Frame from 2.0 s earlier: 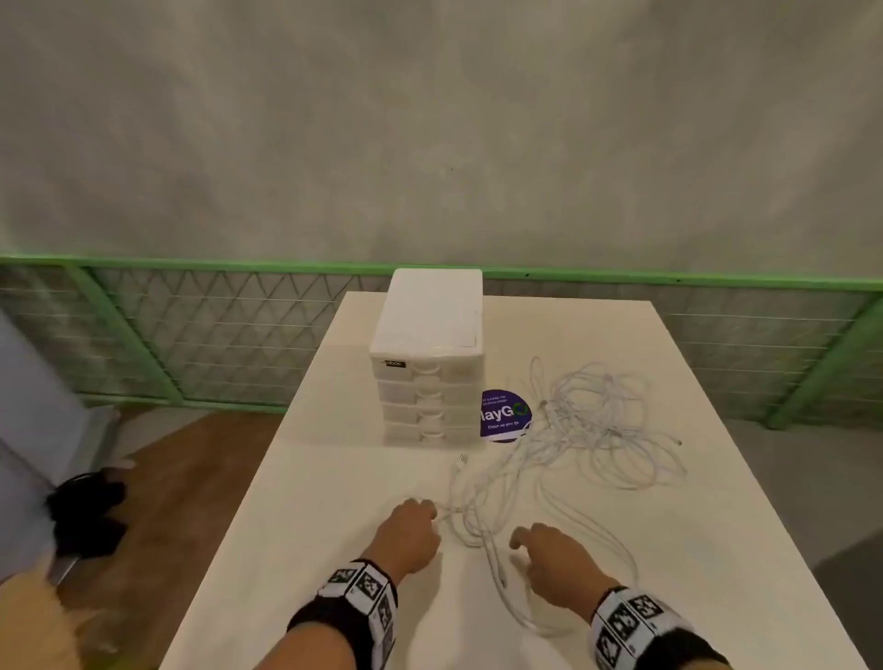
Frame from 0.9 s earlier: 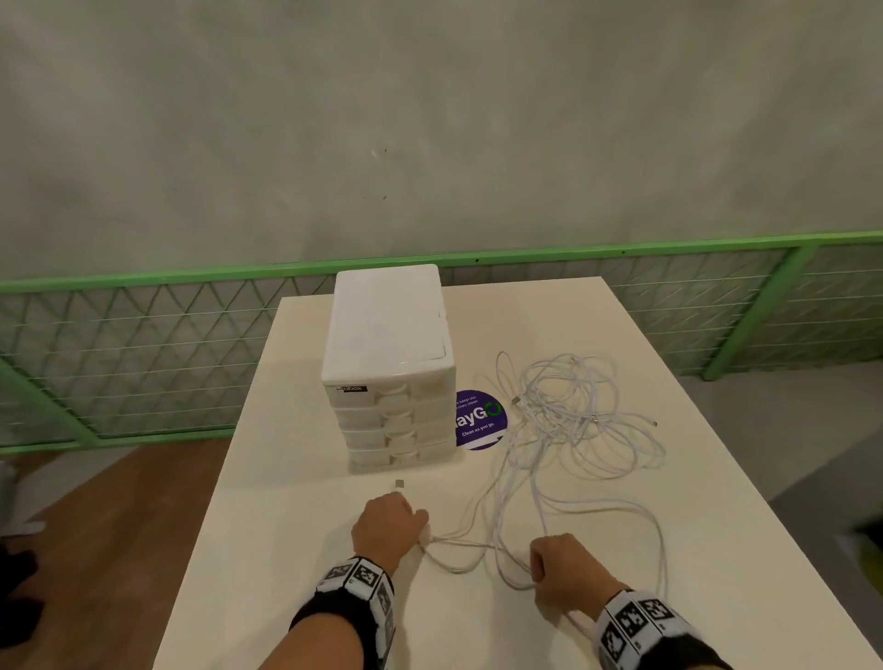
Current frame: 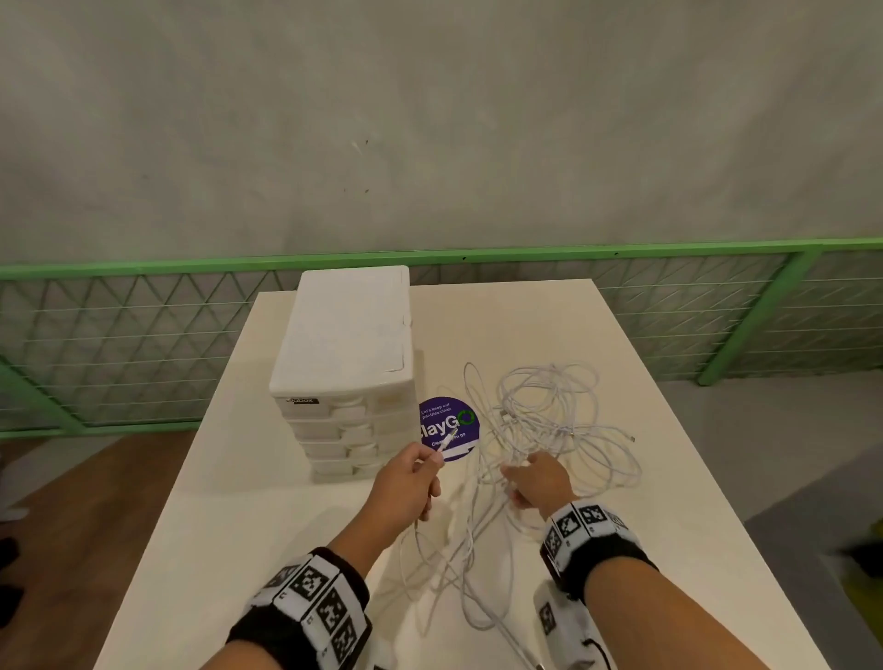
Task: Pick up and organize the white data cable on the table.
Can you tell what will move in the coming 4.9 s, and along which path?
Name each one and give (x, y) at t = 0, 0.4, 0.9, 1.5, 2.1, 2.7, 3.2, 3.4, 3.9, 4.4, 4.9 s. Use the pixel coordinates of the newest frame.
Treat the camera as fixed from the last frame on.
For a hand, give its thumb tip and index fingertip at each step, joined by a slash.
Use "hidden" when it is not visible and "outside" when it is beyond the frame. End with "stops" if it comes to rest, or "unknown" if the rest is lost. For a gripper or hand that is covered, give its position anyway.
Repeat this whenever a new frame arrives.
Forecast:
white data cable bunch: (494, 477) (499, 469) (516, 455) (520, 450) (506, 462) (504, 469) (527, 473) (518, 463) (519, 452) (513, 459) (513, 464)
left hand: (436, 455)/(441, 466) (467, 460)/(451, 463) (505, 480)/(477, 468) (472, 414)/(448, 412) (456, 363)/(473, 376) (496, 443)/(493, 441) (474, 401)/(489, 406) (487, 383)/(500, 392) (510, 472)/(518, 474) (514, 414)/(505, 400) (484, 411)/(480, 387)
right hand: (504, 472)/(520, 471) (527, 498)/(511, 485) (518, 464)/(518, 473) (568, 425)/(585, 419) (505, 378)/(507, 393) (506, 412)/(510, 428) (531, 445)/(531, 453) (540, 429)/(534, 434) (536, 413)/(526, 420) (522, 427)/(516, 435) (558, 414)/(557, 427)

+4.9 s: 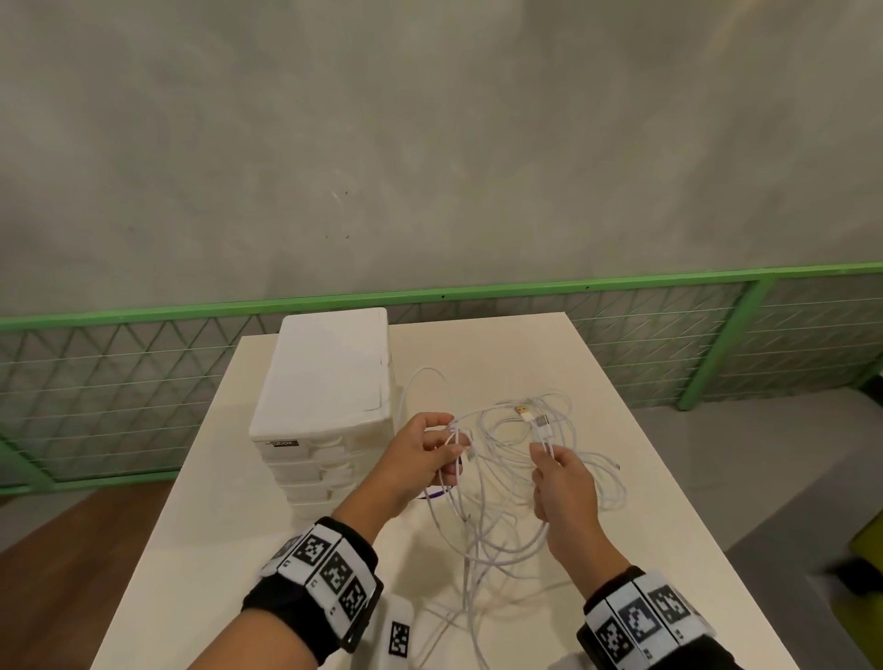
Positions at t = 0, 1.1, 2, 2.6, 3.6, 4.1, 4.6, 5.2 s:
white data cable bunch: (490, 497) (489, 490) (501, 493) (528, 504) (524, 491) (526, 471) (539, 466) (534, 463)
left hand: (459, 446)/(455, 422) (429, 431)/(468, 420) (496, 387)/(484, 351) (525, 432)/(510, 460) (514, 413)/(489, 403) (438, 431)/(416, 443) (489, 332)/(527, 372) (481, 335)/(488, 333)
right hand: (531, 446)/(530, 458) (562, 392)/(546, 408) (507, 362)/(506, 410) (522, 367)/(515, 405) (547, 371)/(548, 405) (611, 326)/(587, 355) (515, 337)/(500, 345) (534, 334)/(519, 340)

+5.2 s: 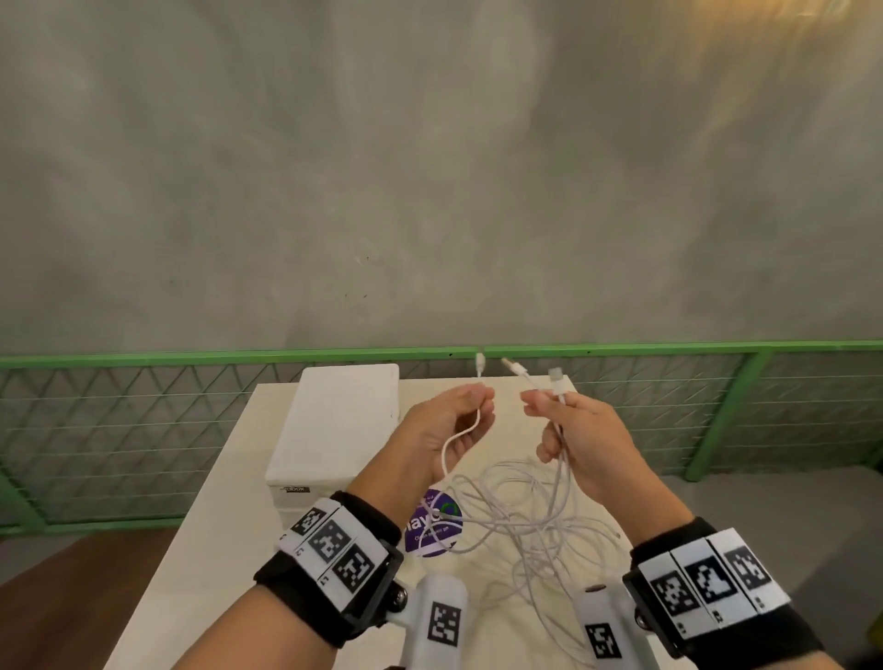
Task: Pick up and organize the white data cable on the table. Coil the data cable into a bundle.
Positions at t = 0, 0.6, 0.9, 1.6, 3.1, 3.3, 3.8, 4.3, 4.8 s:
white data cable bunch: (531, 518) (515, 511) (500, 509) (494, 539) (445, 596) (441, 596) (447, 617) (471, 548) (490, 547)
left hand: (486, 395)/(492, 393) (467, 349)/(481, 352) (463, 341)/(478, 351) (385, 277)/(396, 286) (341, 477)/(334, 498) (345, 500)/(347, 524) (326, 517)/(344, 545) (378, 460)/(391, 487) (417, 361)/(443, 382)
right hand: (532, 396)/(519, 402) (491, 375)/(474, 385) (475, 371)/(455, 393) (517, 487)/(531, 489) (474, 512)/(473, 510) (405, 526)/(400, 536) (427, 573)/(426, 575) (452, 421)/(461, 432) (446, 461)/(454, 431)

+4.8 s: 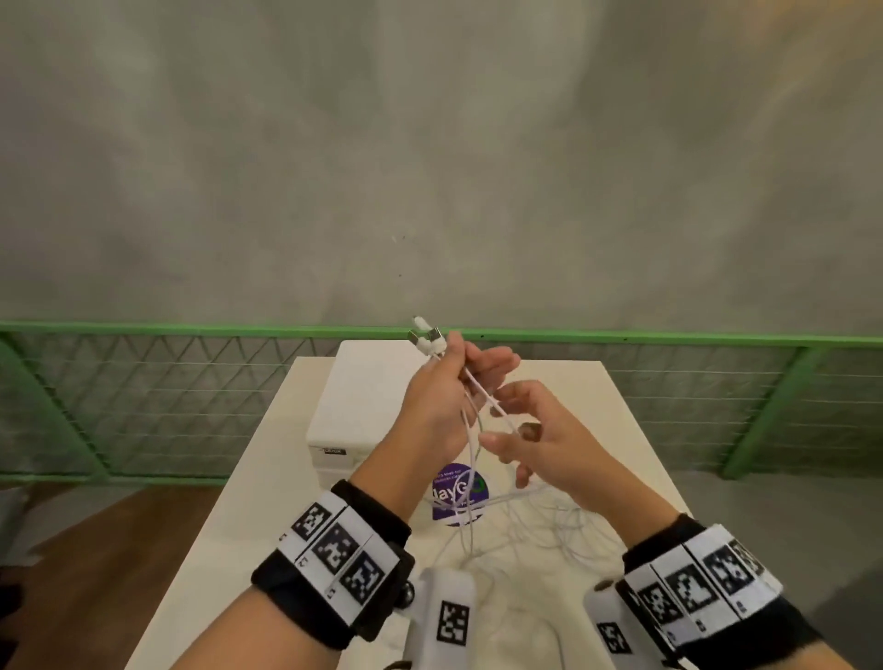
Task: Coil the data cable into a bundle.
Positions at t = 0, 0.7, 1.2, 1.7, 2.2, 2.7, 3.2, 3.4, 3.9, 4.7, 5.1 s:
white data cable bunch: (517, 511) (548, 473) (539, 473) (407, 367) (541, 488) (559, 491) (557, 488) (549, 478) (562, 487) (564, 475) (552, 471)
left hand: (452, 332)/(478, 352) (302, 221)/(335, 244) (366, 183)/(398, 209) (315, 145)/(352, 166) (129, 133)/(177, 156) (364, 244)/(384, 273) (476, 341)/(490, 357) (449, 380)/(459, 422) (436, 344)/(451, 385) (484, 338)/(477, 349) (341, 299)/(343, 297)
right hand: (478, 429)/(486, 401) (609, 414)/(605, 415) (537, 364)/(550, 370) (414, 468)/(409, 430) (702, 523)/(701, 545) (565, 331)/(568, 351) (553, 316)/(576, 366) (631, 295)/(620, 336) (630, 307)/(576, 375) (601, 319)/(572, 348) (678, 413)/(664, 418)

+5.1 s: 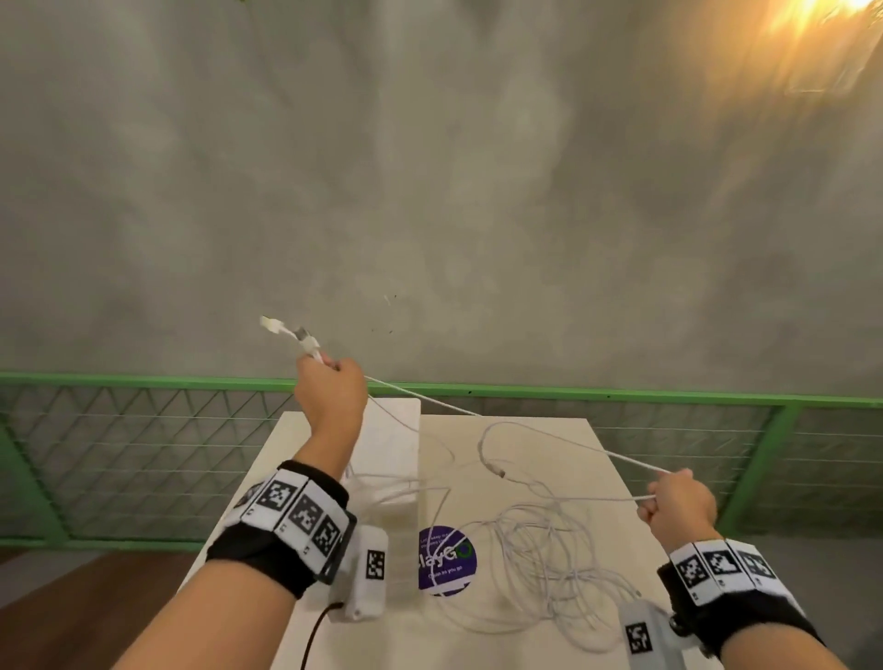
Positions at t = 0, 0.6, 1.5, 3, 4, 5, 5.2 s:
white data cable bunch: (538, 536) (528, 539) (502, 474) (406, 559) (498, 528) (484, 456) (494, 515)
left hand: (337, 363)/(338, 361) (417, 343)/(393, 370) (254, 298)/(268, 339) (316, 382)/(360, 399) (327, 397)/(345, 396) (269, 372)/(276, 418) (388, 404)/(402, 442)
right hand: (658, 476)/(646, 480) (643, 516)/(636, 517) (513, 486)/(522, 499) (346, 488)/(367, 451) (386, 407)/(405, 436) (495, 436)/(502, 454) (396, 445)/(407, 472)

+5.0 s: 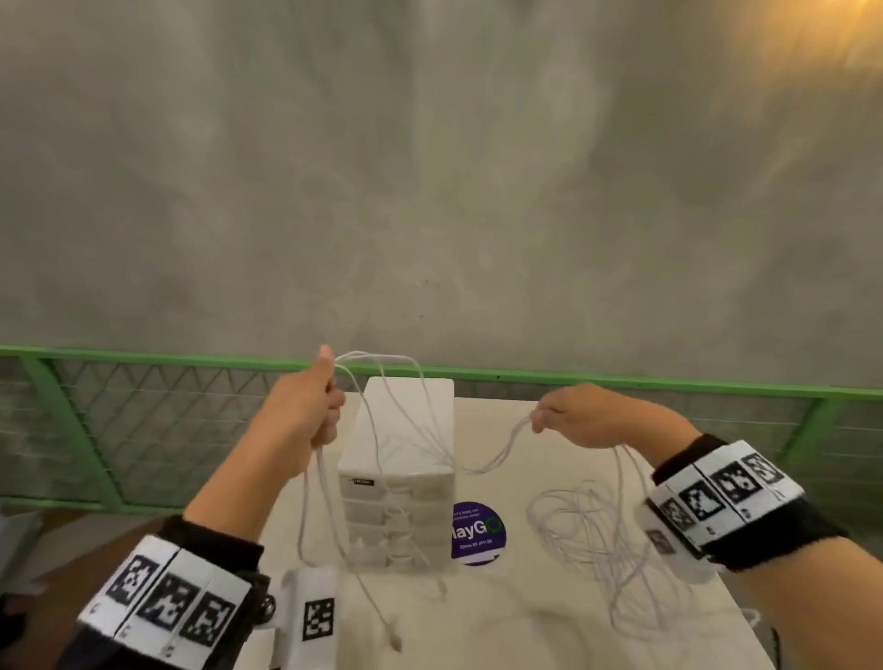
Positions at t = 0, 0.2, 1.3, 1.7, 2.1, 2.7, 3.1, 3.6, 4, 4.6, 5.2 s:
white data cable bunch: (524, 428) (535, 482) (535, 422) (468, 429) (513, 466) (501, 449) (490, 413) (438, 461) (419, 488) (436, 510) (409, 524)
left hand: (325, 345)/(334, 386) (435, 377)/(448, 413) (331, 361)/(336, 405) (401, 383)/(399, 433) (416, 404)/(409, 459) (400, 435)/(389, 472) (372, 426)/(378, 458) (403, 440)/(442, 447) (416, 443)/(463, 464) (443, 462)/(448, 503) (409, 434)/(419, 469)
right hand: (534, 412)/(539, 430) (444, 414)/(453, 440) (628, 293)/(611, 298) (496, 390)/(496, 382) (437, 399)/(445, 412) (488, 453)/(470, 404) (490, 402)/(489, 423) (449, 418)/(431, 430) (421, 467)/(413, 430) (415, 413)/(420, 432) (393, 450)/(380, 480)

